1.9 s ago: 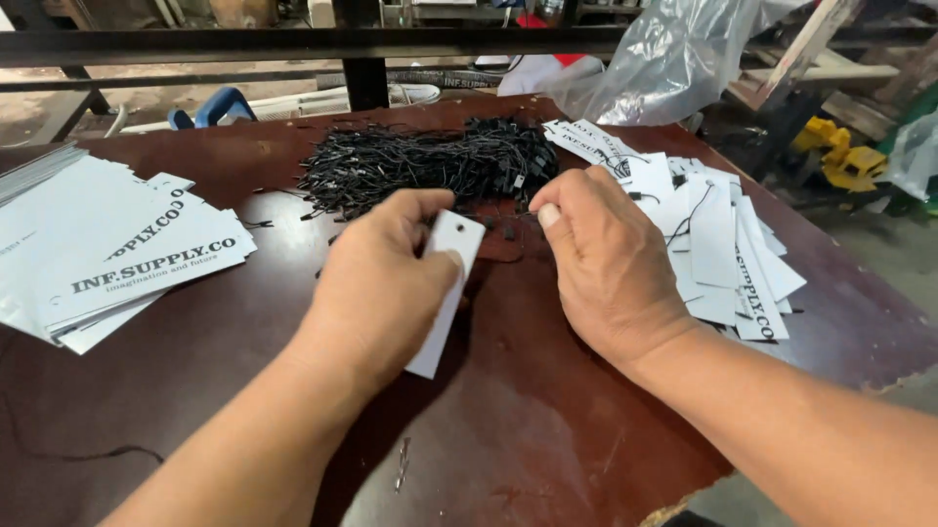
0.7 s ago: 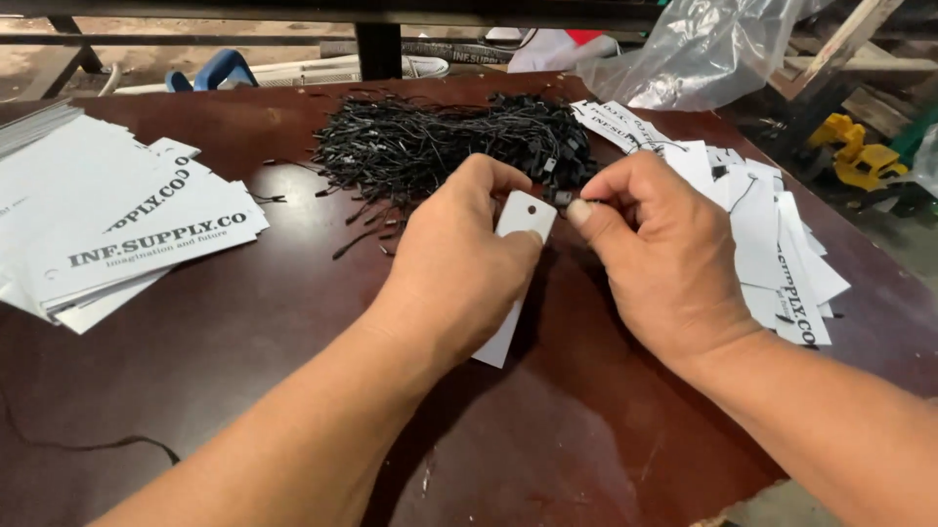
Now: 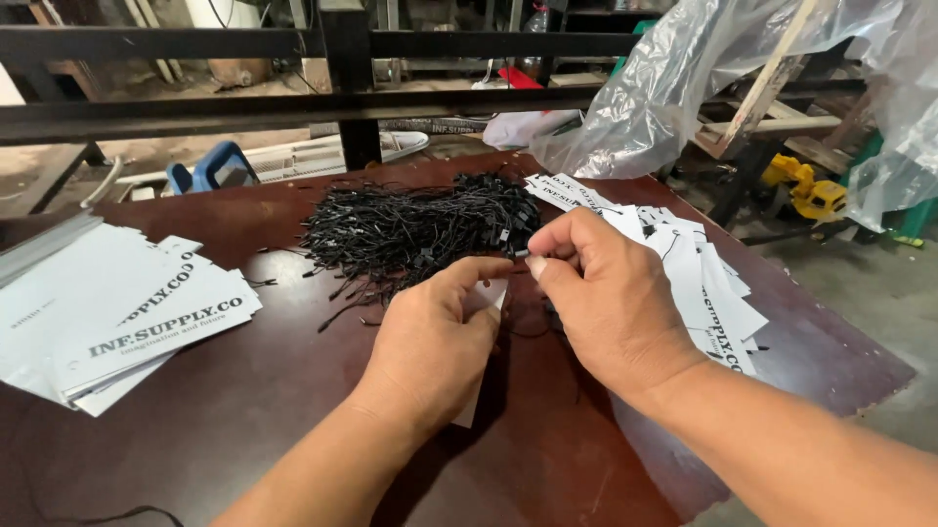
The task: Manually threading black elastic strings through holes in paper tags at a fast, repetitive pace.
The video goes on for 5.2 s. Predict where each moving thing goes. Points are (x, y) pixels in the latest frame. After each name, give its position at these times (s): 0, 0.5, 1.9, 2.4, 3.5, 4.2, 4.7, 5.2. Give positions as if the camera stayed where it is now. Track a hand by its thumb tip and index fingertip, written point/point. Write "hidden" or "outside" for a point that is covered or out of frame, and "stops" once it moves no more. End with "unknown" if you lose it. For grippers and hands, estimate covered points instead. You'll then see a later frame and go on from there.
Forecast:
white printed paper tag: (482, 344) (486, 340) (448, 336) (426, 323) (420, 353) (431, 366) (432, 361) (435, 356)
black elastic string: (522, 256) (529, 305) (512, 304) (529, 257) (482, 314) (478, 325) (485, 319) (479, 330)
left hand: (492, 311)/(520, 276) (500, 317)/(519, 278) (486, 293)/(493, 257) (457, 278)/(469, 262) (451, 312)/(458, 295) (466, 325)/(466, 302) (468, 322)/(464, 301) (474, 314)/(463, 290)
right hand: (544, 264)/(535, 258) (548, 315)/(540, 309) (539, 298)/(533, 293) (583, 228)/(585, 222) (512, 305)/(505, 321) (491, 331)/(490, 341) (491, 333)/(483, 295) (476, 339)/(485, 351)

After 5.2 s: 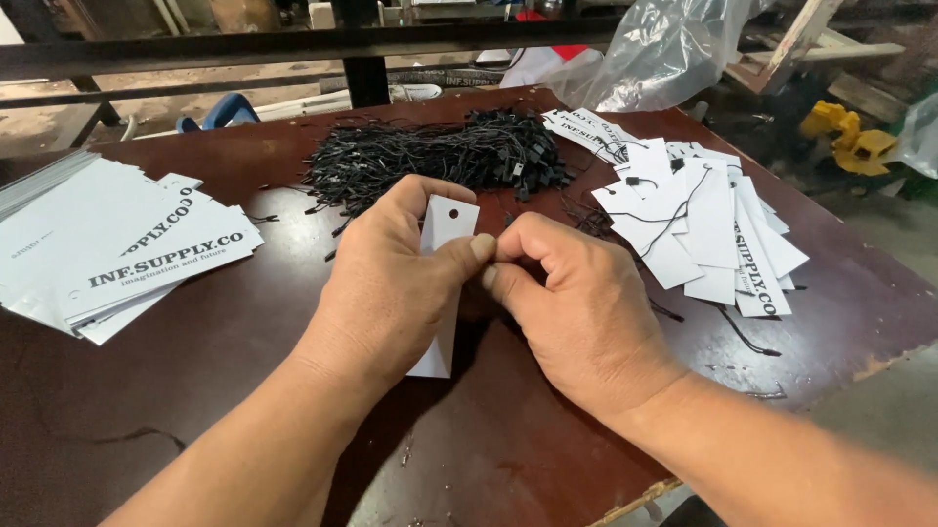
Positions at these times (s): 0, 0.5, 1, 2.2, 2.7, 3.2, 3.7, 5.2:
white printed paper tag: (443, 288) (436, 289) (442, 294) (519, 300) (565, 298) (536, 314) (540, 323) (538, 273)
black elastic string: (490, 261) (485, 261) (479, 255) (500, 242) (493, 247) (498, 245) (495, 250) (458, 193)
left hand: (484, 242)/(473, 219) (479, 243)/(465, 231) (452, 238)/(439, 262) (494, 244)/(497, 257) (490, 246)/(480, 269) (484, 243)/(476, 265) (483, 245)/(480, 262) (327, 170)/(340, 181)
right hand: (487, 271)/(496, 283) (487, 266)/(500, 283) (498, 260)/(510, 276) (494, 234)/(505, 277) (528, 272)/(506, 284) (511, 251)/(496, 284) (501, 264)/(497, 286) (539, 232)/(521, 240)

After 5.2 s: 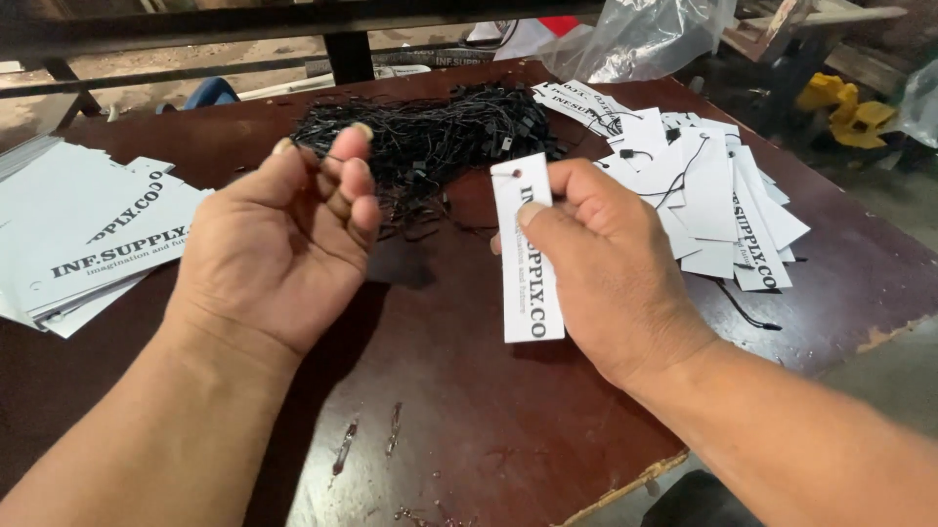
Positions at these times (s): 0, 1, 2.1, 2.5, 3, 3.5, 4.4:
white printed paper tag: (526, 252) (574, 206) (710, 179) stops
black elastic string: (440, 170) (497, 159) (652, 143) stops
black elastic string: hidden hidden (550, 237) (547, 235) (507, 229) (491, 197) (518, 202)
left hand: (298, 147)/(310, 158) (404, 193)/(400, 181) (388, 199)/(399, 191) (529, 287)/(505, 234) (507, 275)/(465, 238) (497, 259)/(454, 245) (426, 207)/(435, 199)
right hand: (525, 209)/(507, 218) (587, 176)/(575, 163) (779, 129)/(771, 97) (596, 199)/(572, 194) (532, 206)/(530, 218) (553, 168)/(562, 158) (594, 206)/(598, 189)

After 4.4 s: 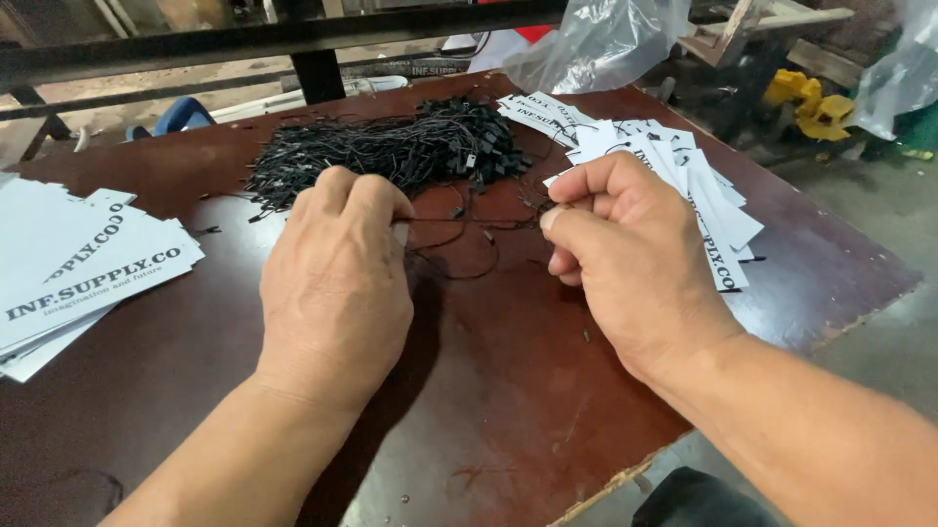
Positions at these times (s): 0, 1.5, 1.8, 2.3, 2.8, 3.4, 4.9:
white printed paper tag: (92, 287) (92, 287) (92, 287) (92, 287) (92, 287) (92, 287) (55, 242)
black elastic string: (476, 221) (474, 215) (487, 236) (473, 265) (455, 252) (449, 267) (488, 305)
left hand: (388, 230)/(396, 221) (369, 209)/(367, 218) (431, 226)/(430, 234) (464, 253)/(459, 243) (440, 257)/(442, 228) (434, 256)/(452, 234) (100, 196)/(92, 217)
right hand: (551, 222)/(554, 205) (579, 209)/(569, 197) (553, 229)/(533, 221) (485, 271)/(471, 246) (466, 254)/(452, 242) (455, 277)/(455, 276) (478, 237)/(484, 257)

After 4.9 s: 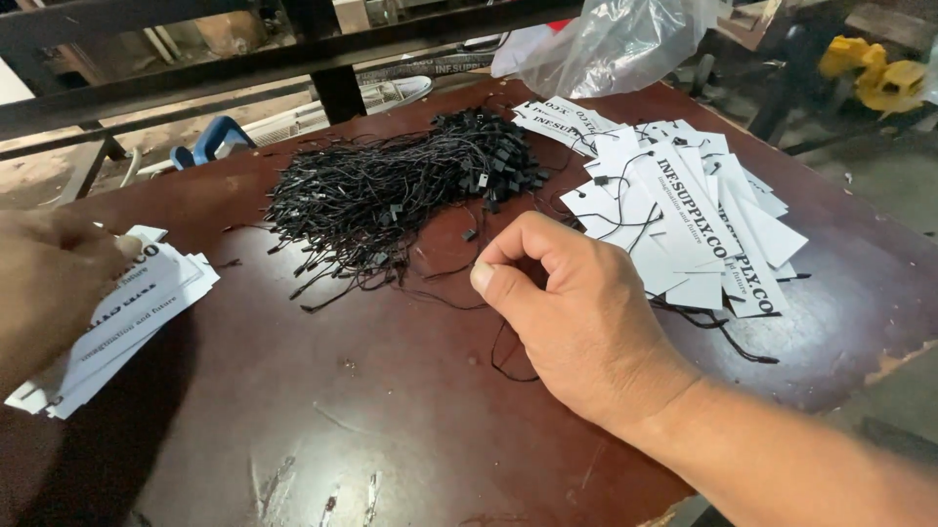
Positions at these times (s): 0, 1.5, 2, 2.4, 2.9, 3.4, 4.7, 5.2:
white printed paper tag: (95, 285) (424, 261) (474, 289) (423, 263) (417, 317) (435, 335) (515, 364) (522, 304)
black elastic string: (498, 344) (499, 351) (511, 361) (497, 325) (487, 330) (489, 293) (461, 293) (407, 230)
left hand: (135, 238)/(129, 258) (392, 231)/(356, 239) (467, 294)/(481, 249) (459, 271)/(435, 236) (425, 273)/(480, 234) (475, 292)/(512, 262) (453, 280)/(441, 288) (287, 220)/(290, 214)
right hand: (487, 273)/(493, 294) (500, 252)/(507, 273) (506, 244)/(516, 270) (524, 241)/(518, 259) (505, 259)/(496, 271) (500, 255)/(499, 274) (480, 293)/(469, 303) (522, 241)/(522, 256)

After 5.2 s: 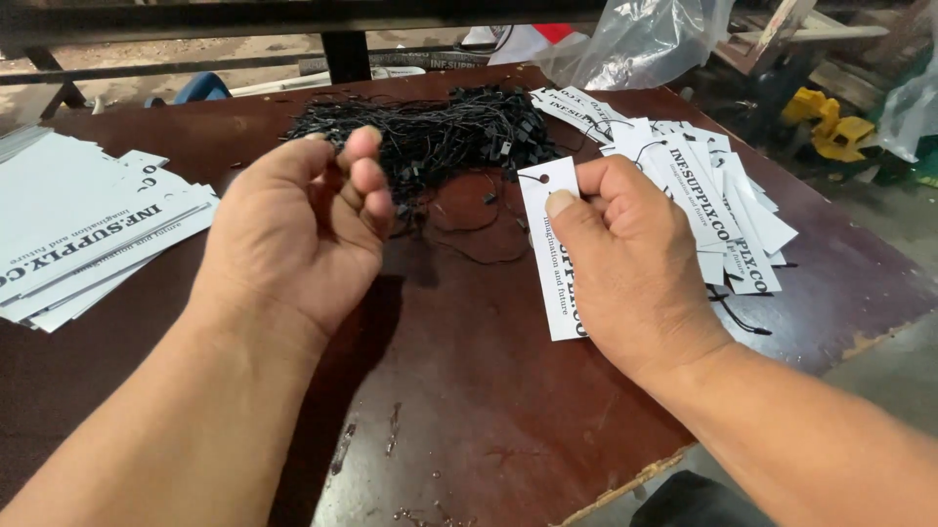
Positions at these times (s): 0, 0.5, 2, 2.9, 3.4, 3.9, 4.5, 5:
white printed paper tag: (561, 252) (573, 243) (681, 211) stops
black elastic string: (462, 165) (453, 159) (628, 167) stops
black elastic string: hidden hidden hidden (510, 188) (507, 165) (479, 208) (464, 237) (467, 231)
left hand: (328, 151)/(332, 144) (296, 131)/(281, 152) (356, 169)/(367, 154) (520, 249)/(531, 203) (363, 169)/(367, 183) (468, 220)/(439, 228) (472, 201)/(452, 146) (458, 215)/(458, 211)
right hand: (559, 198)/(556, 213) (577, 190)/(577, 202) (740, 124)/(720, 90) (535, 169)/(532, 190) (652, 155)/(648, 177) (493, 219)/(466, 158) (454, 248)/(442, 232) (482, 224)/(488, 241)

